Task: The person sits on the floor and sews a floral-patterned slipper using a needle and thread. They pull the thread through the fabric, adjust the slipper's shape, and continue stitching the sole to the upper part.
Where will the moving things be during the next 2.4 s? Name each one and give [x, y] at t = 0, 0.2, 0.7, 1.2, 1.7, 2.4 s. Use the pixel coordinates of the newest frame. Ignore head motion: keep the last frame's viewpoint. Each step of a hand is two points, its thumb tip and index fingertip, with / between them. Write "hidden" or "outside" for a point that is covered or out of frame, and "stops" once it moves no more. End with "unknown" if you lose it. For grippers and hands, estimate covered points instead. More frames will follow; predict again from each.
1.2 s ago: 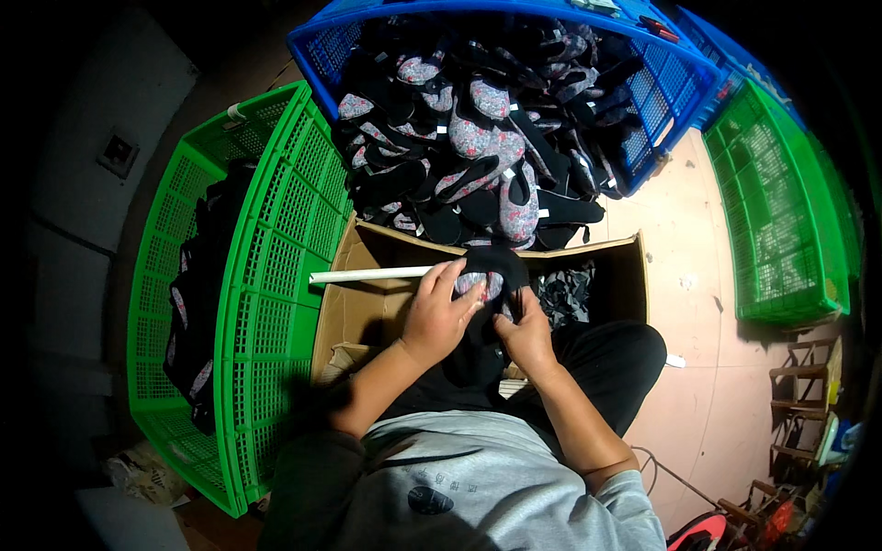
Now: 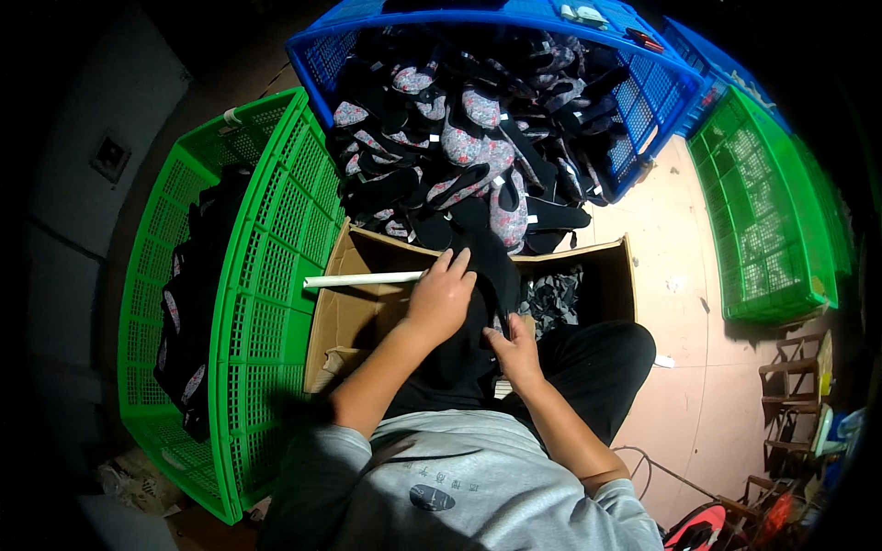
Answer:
black slipper with floral lining: [475, 317] [478, 322] [460, 345] [448, 336] stops
left hand: [464, 288]/[469, 274] [422, 272]/[420, 246] [431, 283]/[445, 250] [413, 272]/[402, 257] [417, 273]/[401, 262] [409, 274]/[395, 260]
right hand: [485, 332]/[493, 330] [498, 333]/[501, 325] [484, 361]/[483, 346] [504, 345]/[499, 334] [508, 349]/[505, 341] [521, 333]/[524, 324]

